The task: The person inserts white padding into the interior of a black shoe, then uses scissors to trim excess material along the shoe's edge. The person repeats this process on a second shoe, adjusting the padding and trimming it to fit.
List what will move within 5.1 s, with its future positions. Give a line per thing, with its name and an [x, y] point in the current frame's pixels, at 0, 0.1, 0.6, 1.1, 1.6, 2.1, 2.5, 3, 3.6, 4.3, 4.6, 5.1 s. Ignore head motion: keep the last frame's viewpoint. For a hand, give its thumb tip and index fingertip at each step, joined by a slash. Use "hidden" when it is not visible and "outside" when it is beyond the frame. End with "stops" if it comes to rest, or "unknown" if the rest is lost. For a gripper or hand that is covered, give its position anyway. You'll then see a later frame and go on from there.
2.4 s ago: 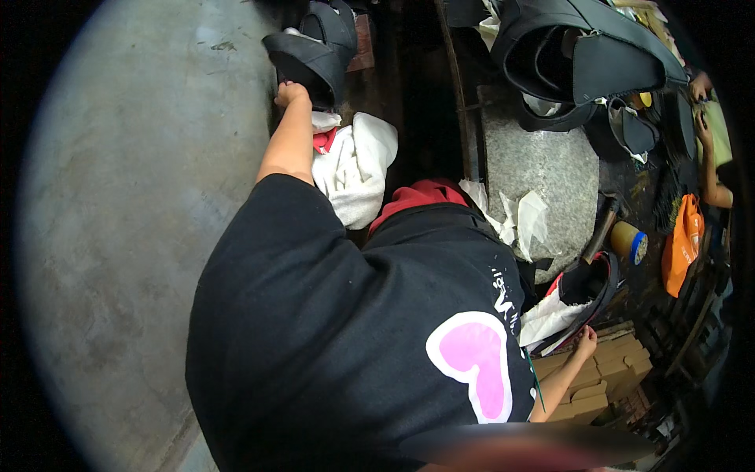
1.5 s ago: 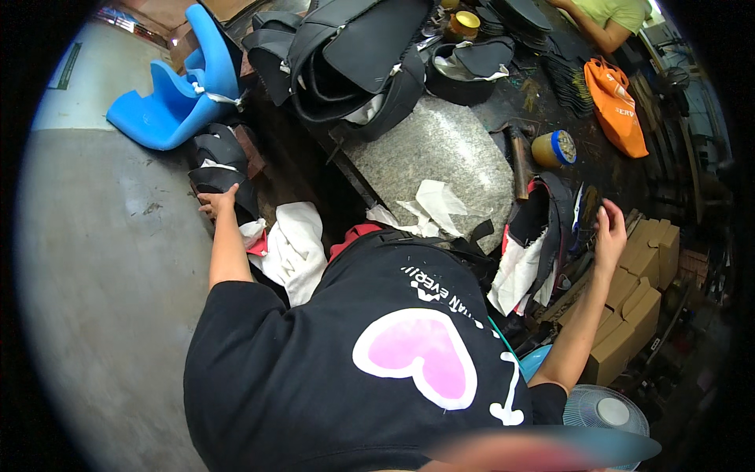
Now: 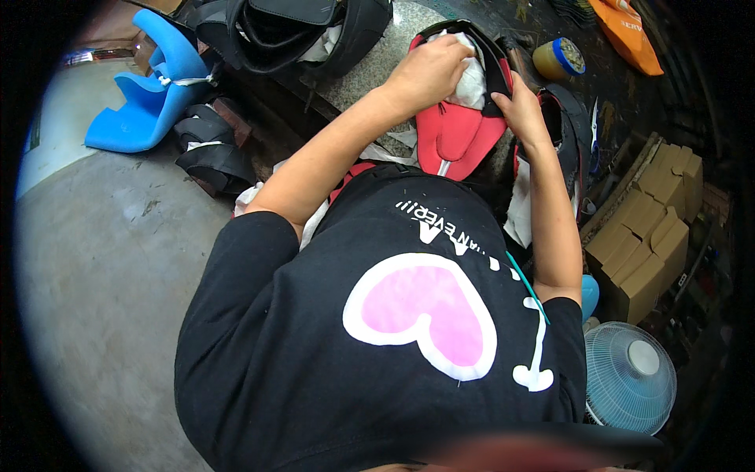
black shoe upper with red tongue and crumpled white padding: [458, 100] [454, 100] [447, 92] [466, 14] [465, 8] outside [406, 30] stops
black shoe upper with red trim and white lining: [564, 153] [564, 153] [564, 153] [560, 164] [608, 145] [665, 168] [518, 94] [453, 97] [459, 102] stops
black shoe upper with red trim and white lining: [537, 159] [537, 159] [537, 159] [537, 159] [552, 171] [559, 157] stops
left hand: [465, 69]/[467, 48] [462, 82]/[450, 56] [461, 95]/[471, 71] [488, 25]/outside [536, 149]/[568, 150] [450, 40]/[454, 26] [476, 60]/[466, 16] [458, 93]/[467, 88] [470, 104]/[481, 93] [482, 106]/[484, 92] [486, 110]/[486, 101] [488, 109]/[485, 98]
right hand: [494, 93]/[504, 73] [490, 89]/[497, 70] [480, 94]/[500, 63] [571, 151]/[598, 127] [600, 159]/[628, 162] [654, 199]/[680, 220] [575, 108]/[574, 81] [485, 98]/[490, 89] [473, 109]/[489, 105] [496, 115]/[498, 115] [491, 109]/[491, 111] [500, 100]/[499, 104]

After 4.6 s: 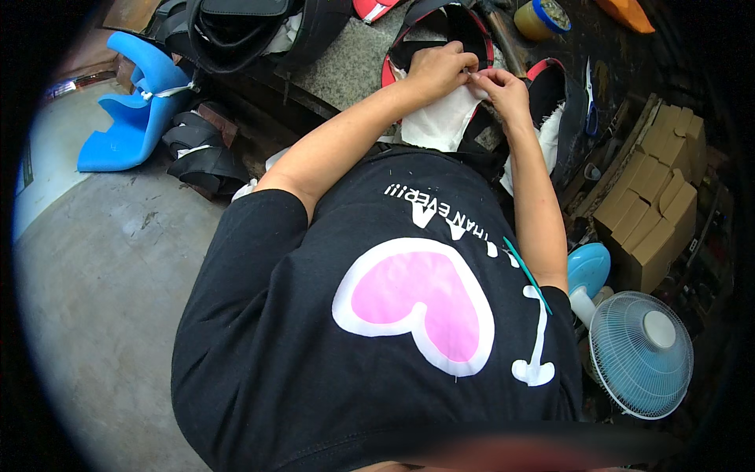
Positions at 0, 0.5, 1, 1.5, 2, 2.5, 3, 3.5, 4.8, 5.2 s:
left hand: [470, 78]/[470, 68] [472, 77]/[468, 65] [467, 71]/[467, 55] [466, 64]/[464, 57] [473, 72]/[467, 59] [474, 76]/[470, 59] [480, 67]/[473, 57] [474, 73]/[472, 59] [477, 63]/[475, 57] [482, 66]/[477, 58]
right hand: [476, 76]/[477, 79] [485, 66]/[484, 70] [481, 81]/[486, 83] [487, 77]/[491, 78] [491, 73]/[499, 75] [488, 94]/[481, 86] [485, 77]/[486, 61] [490, 72]/[490, 68] [484, 77]/[503, 77] [485, 78]/[499, 78]

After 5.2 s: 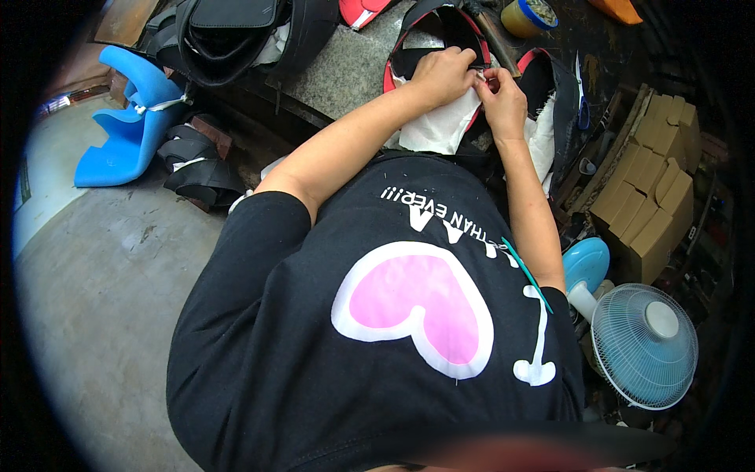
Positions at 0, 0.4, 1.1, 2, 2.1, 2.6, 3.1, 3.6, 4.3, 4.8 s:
black shoe upper with red trim and white lining: [435, 77] [437, 78] [440, 79] [440, 78] [435, 77] [438, 75] [435, 77] [437, 61] [449, 54] [445, 55]
left hand: [472, 67]/[467, 59] [472, 63]/[468, 56] [466, 82]/[467, 79] [454, 75]/[464, 58] [448, 84]/[459, 70] [449, 92]/[458, 83] [447, 65]/[460, 54] [408, 76]/[419, 61] [413, 77]/[428, 55] [418, 79]/[421, 62]
right hand: [475, 79]/[489, 79] [480, 75]/[491, 80] [488, 70]/[495, 75] [487, 81]/[487, 69] [487, 80]/[486, 67] [485, 96]/[477, 74] [483, 65]/[496, 59] [482, 29]/[487, 15] [452, 85]/[452, 74] [445, 88]/[448, 79]

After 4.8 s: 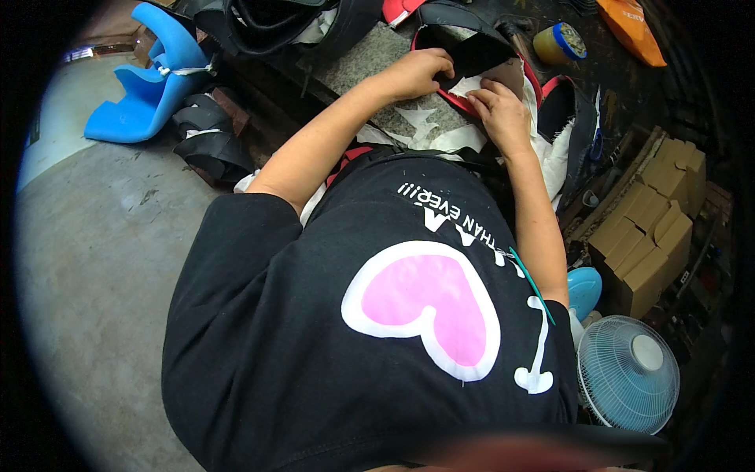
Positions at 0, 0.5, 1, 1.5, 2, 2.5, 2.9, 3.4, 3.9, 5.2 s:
left hand: [445, 87]/[451, 71] [451, 87]/[452, 79] [447, 71]/[441, 63] [450, 69]/[451, 61] [448, 88]/[459, 80] [440, 93]/[444, 86] [446, 87]/[448, 80] [443, 92]/[446, 88] [436, 105]/[448, 97] [452, 107]/[464, 100]
right hand: [470, 99]/[474, 92] [468, 105]/[471, 98] [473, 111]/[476, 106] [469, 107]/[473, 102] [481, 95]/[486, 91] [457, 113]/[454, 93] [452, 124]/[445, 97] [454, 124]/[446, 96] [470, 104]/[457, 82] [507, 71]/[530, 52]

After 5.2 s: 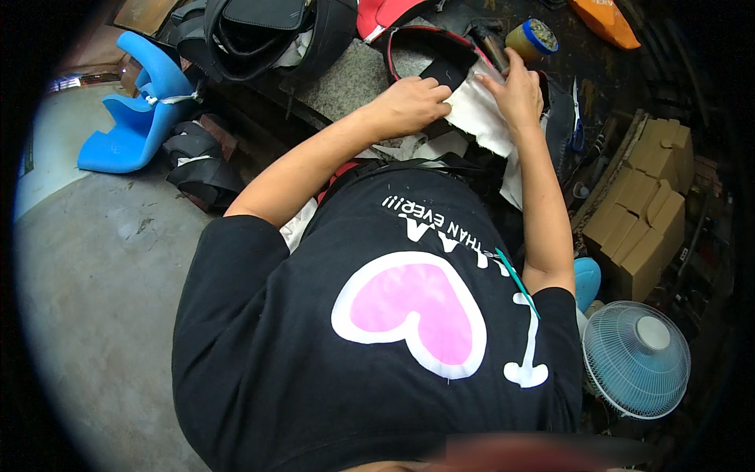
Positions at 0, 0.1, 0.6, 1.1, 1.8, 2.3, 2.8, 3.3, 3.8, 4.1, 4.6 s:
black shoe upper with red trim and white lining: [454, 83] [446, 85] [435, 103] [432, 108] [428, 102] [431, 97] [440, 111] [489, 102] [450, 75] [408, 67] [397, 66]
black shoe upper with red trim and white lining: [549, 132] [549, 132] [549, 132] [549, 132] [549, 132] [549, 132] [549, 132] [549, 132] [549, 132] [534, 141] [571, 150]
left hand: [432, 116]/[443, 108] [423, 118]/[434, 111] [421, 143]/[433, 126] [444, 147]/[467, 146] [453, 97]/[447, 87] [446, 165]/[479, 103] [417, 133]/[444, 131] [437, 89]/[486, 59] [446, 42]/[452, 21] [413, 38]/[420, 13] [394, 32]/[410, 6]
right hand: [482, 74]/[503, 52] [473, 81]/[489, 63] [477, 74]/[478, 77] [458, 94]/[479, 83] [469, 91]/[460, 92] [480, 77]/[466, 83] [471, 85]/[476, 89] [587, 96]/[516, 66] [509, 64]/[517, 44] [549, 83]/[546, 78] [589, 145]/[594, 152]

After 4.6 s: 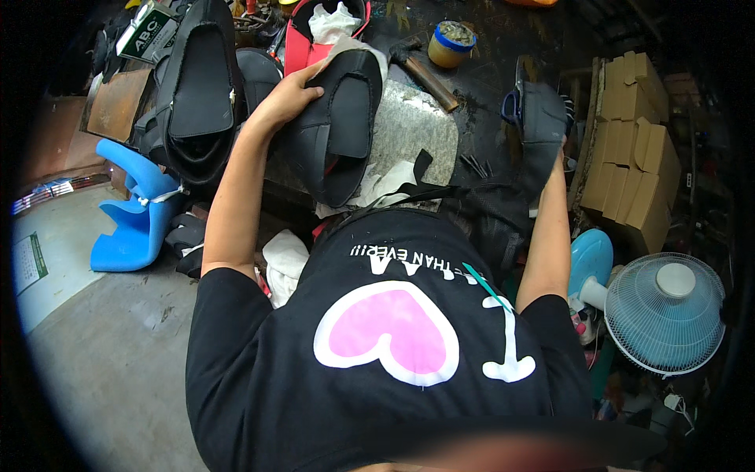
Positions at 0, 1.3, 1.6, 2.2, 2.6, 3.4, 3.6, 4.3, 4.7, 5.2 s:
black shoe upper with red trim and white lining: [336, 122] [353, 126] [329, 98] [318, 94] [336, 96] [343, 110] [340, 119] [337, 137] [333, 140] [324, 159]
black shoe upper with red trim and white lining: [539, 130] [431, 148] stops
blue-handled scissors: [511, 106] [511, 106] [518, 94] [532, 100] [447, 117] [450, 110] [447, 111] [435, 125] [437, 125] [446, 141]
left hand: [322, 92]/[328, 60] [336, 89]/[346, 48] [282, 74]/[284, 40] [271, 78]/[270, 46] [289, 75]/[290, 47] [302, 89]/[313, 53] [305, 98]/[318, 61] [298, 116]/[312, 79] [299, 118]/[318, 81] [303, 137]/[326, 102]
right hand: [552, 118]/[562, 123] [461, 80]/[455, 70] [520, 118]/[533, 117] [532, 104]/[527, 104] [444, 145]/[449, 118] [444, 147]/[452, 129] [442, 149]/[451, 128] [430, 158]/[434, 125] [439, 164]/[443, 146] [447, 174]/[453, 143]

